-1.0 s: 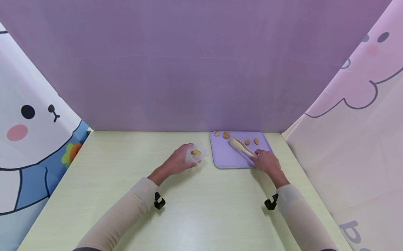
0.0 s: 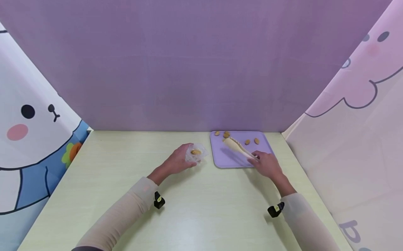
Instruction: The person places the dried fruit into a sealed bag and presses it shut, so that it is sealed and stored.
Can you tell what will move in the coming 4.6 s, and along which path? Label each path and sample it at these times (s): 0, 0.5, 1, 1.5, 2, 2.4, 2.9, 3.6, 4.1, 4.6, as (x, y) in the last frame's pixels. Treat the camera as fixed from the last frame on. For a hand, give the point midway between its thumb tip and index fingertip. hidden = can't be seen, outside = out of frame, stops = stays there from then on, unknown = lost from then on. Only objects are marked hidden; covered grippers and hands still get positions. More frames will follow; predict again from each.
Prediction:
cream plastic tongs: (239, 149) (232, 149) (226, 150) (221, 151) (217, 152) (216, 151) (224, 149) (238, 147) (247, 146) (253, 147)
tan almond: (224, 141) (215, 142) (207, 144) (201, 145) (196, 147) hidden hidden hidden hidden hidden
right hand: (249, 157) (242, 158) (237, 159) (232, 160) (228, 160) (227, 159) (234, 157) (248, 156) (255, 155) (261, 154)

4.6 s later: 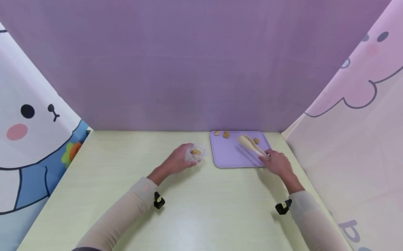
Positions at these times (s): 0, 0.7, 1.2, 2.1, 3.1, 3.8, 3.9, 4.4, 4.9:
cream plastic tongs: (253, 146) (259, 147) (259, 147) (256, 146) (253, 145) (247, 146) (246, 146) (239, 146) (230, 147)
tan almond: hidden hidden hidden hidden hidden (235, 138) (234, 138) (224, 136) (214, 138)
right hand: (261, 154) (266, 155) (266, 157) (263, 155) (261, 155) (256, 154) (255, 155) (248, 156) (240, 156)

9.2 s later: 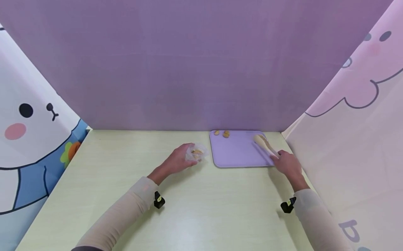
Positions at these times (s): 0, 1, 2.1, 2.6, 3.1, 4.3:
cream plastic tongs: (266, 146) (266, 149) (261, 148) (252, 147) (243, 146) (223, 149)
tan almond: hidden hidden (250, 140) (237, 138) (226, 137) (204, 145)
right hand: (274, 155) (274, 159) (270, 156) (261, 156) (254, 156) (237, 157)

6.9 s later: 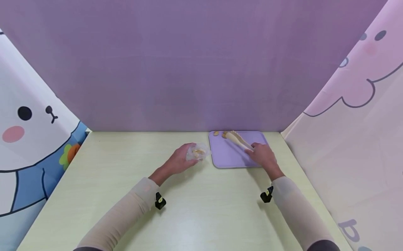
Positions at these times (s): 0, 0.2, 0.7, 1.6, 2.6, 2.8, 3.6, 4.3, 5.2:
cream plastic tongs: (239, 141) (238, 141) (236, 142) (234, 142) (234, 146) (233, 146) (222, 149) (219, 150) (233, 136)
tan almond: (224, 136) (224, 136) (224, 136) (223, 136) (216, 139) (214, 140) (201, 146) hidden hidden
right hand: (247, 149) (246, 149) (244, 150) (242, 150) (245, 154) (244, 156) (235, 156) (232, 156) (243, 145)

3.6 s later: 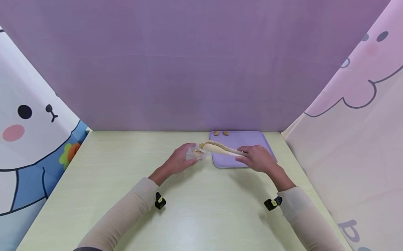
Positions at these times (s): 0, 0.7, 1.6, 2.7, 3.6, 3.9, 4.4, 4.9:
cream plastic tongs: (222, 149) (219, 150) (233, 136) (240, 138) (237, 140) stops
right hand: (235, 156) (232, 156) (243, 145) (248, 145) (245, 147) stops

